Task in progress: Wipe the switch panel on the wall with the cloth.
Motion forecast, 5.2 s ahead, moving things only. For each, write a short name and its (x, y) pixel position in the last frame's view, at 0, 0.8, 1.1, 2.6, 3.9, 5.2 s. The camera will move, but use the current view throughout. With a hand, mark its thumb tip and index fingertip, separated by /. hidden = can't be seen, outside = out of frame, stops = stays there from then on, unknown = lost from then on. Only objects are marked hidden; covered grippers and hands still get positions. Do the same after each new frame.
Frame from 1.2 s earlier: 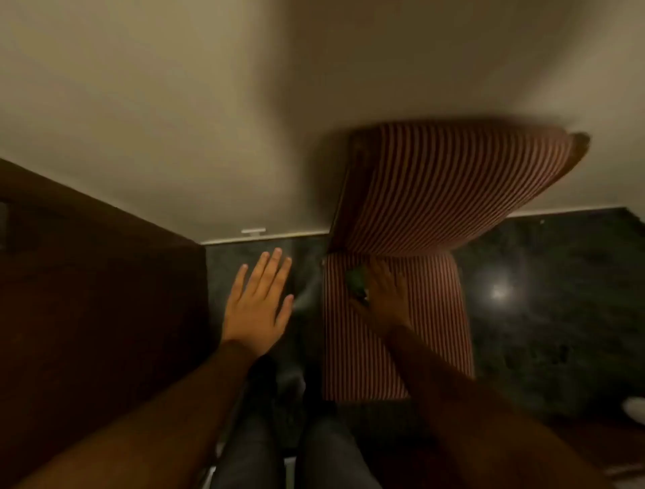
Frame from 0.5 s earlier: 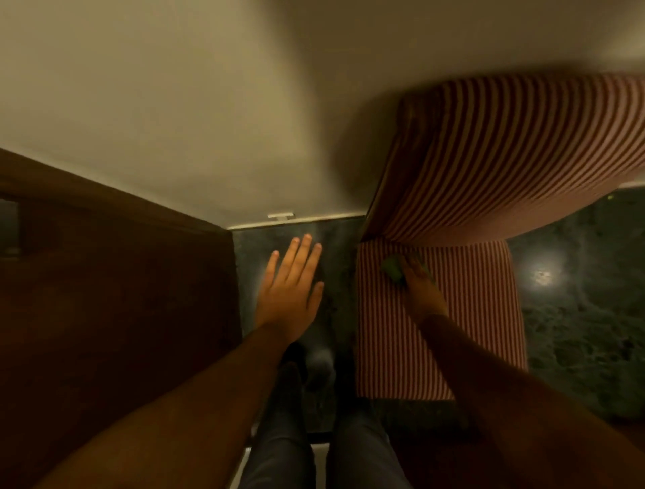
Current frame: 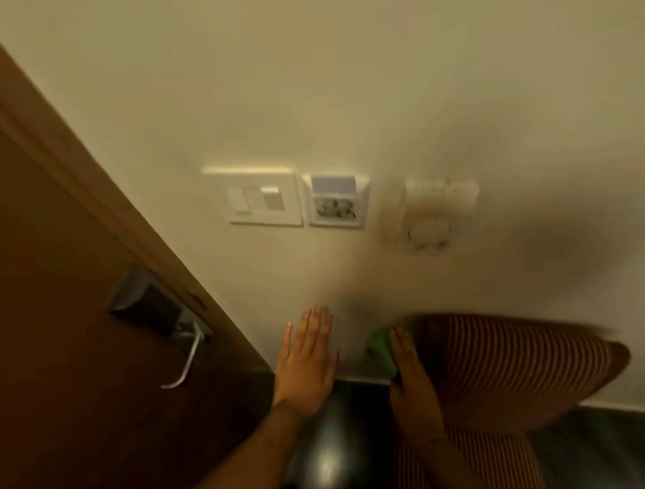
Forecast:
green cloth: (387, 353) (341, 236) (346, 232) (302, 237) (311, 228) (337, 229)
left hand: (330, 346)/(322, 308) (282, 155)/(240, 75) (282, 98)/(244, 17) (275, 88)/(247, 10) stops
right hand: (400, 389)/(395, 334) (344, 256)/(353, 207) (342, 246)/(347, 210) (308, 250)/(301, 209) (305, 240)/(319, 203) (325, 230)/(346, 200)

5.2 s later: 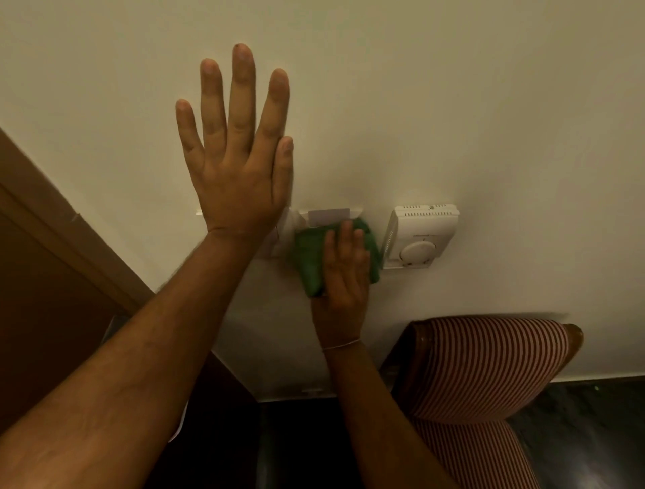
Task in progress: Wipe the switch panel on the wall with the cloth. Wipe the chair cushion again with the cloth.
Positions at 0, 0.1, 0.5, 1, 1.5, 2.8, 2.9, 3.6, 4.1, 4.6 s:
green cloth: (335, 257) (349, 253) (320, 258) (313, 260) (297, 261) (319, 261) (289, 266) (325, 268) (419, 381) (434, 460)
left hand: (274, 137)/(255, 73) (275, 138)/(257, 75) (272, 136)/(254, 75) (274, 135)/(254, 73) (273, 136)/(254, 75) (273, 135)/(255, 72) (272, 134)/(253, 71) (279, 134)/(267, 75) (336, 325)/(312, 282) (384, 462)/(366, 427)
right hand: (321, 259)/(342, 230) (336, 252)/(365, 230) (311, 261)/(326, 232) (306, 268)/(313, 235) (286, 272)/(290, 238) (303, 272)/(300, 236) (283, 278)/(267, 248) (311, 278)/(312, 247) (409, 395)/(409, 355) (432, 477)/(430, 435)

